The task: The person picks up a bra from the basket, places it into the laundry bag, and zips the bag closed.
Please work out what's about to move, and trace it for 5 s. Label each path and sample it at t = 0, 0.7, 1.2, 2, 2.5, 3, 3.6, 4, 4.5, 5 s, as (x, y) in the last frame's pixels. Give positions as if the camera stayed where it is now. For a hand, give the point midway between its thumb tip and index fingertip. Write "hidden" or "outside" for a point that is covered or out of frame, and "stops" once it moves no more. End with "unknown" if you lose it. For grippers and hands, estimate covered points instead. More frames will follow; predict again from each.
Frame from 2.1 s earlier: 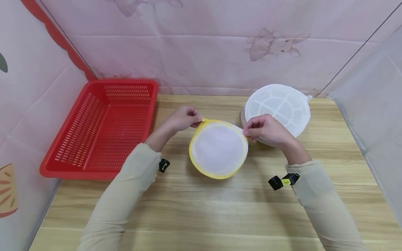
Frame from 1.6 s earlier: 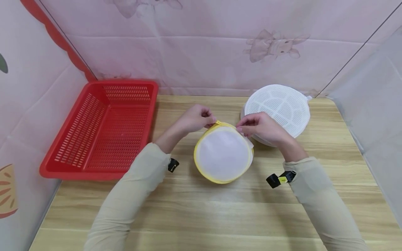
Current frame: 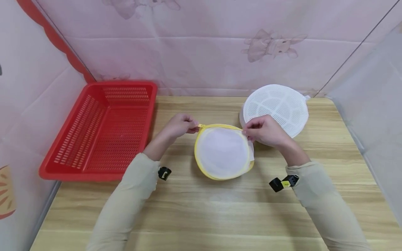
left hand: (196, 125) (203, 123) (205, 123) (196, 126) (199, 122) (203, 122) (197, 125) (196, 124) (202, 119) (207, 120)
right hand: (240, 133) (231, 134) (232, 132) (243, 129) (240, 132) (233, 129) (242, 127) (243, 128) (238, 126) (232, 125)

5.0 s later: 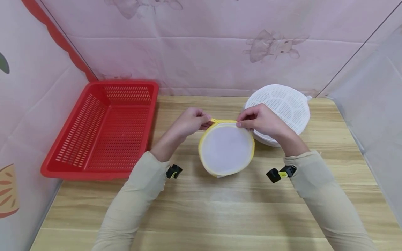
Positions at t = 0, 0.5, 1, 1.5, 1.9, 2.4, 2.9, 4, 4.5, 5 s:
left hand: (209, 119) (201, 123) (195, 124) (200, 121) (210, 119) (209, 122) (196, 127) (205, 116) (207, 118) (205, 121)
right hand: (234, 125) (241, 125) (246, 127) (238, 124) (232, 125) (234, 126) (247, 124) (233, 123) stops

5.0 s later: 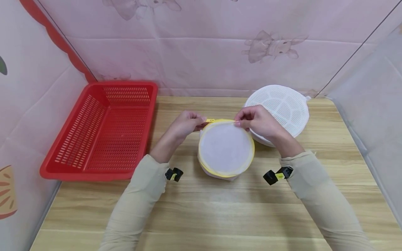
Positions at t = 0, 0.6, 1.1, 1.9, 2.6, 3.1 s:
yellow-trimmed mesh laundry bag: (226, 149) (226, 146) (222, 138) (220, 131) (221, 132) (223, 133)
left hand: (204, 121) (196, 121) (195, 120) (193, 124) (194, 127) (197, 129)
right hand: (232, 124) (237, 121) (240, 119) (242, 128) (242, 131) (243, 135)

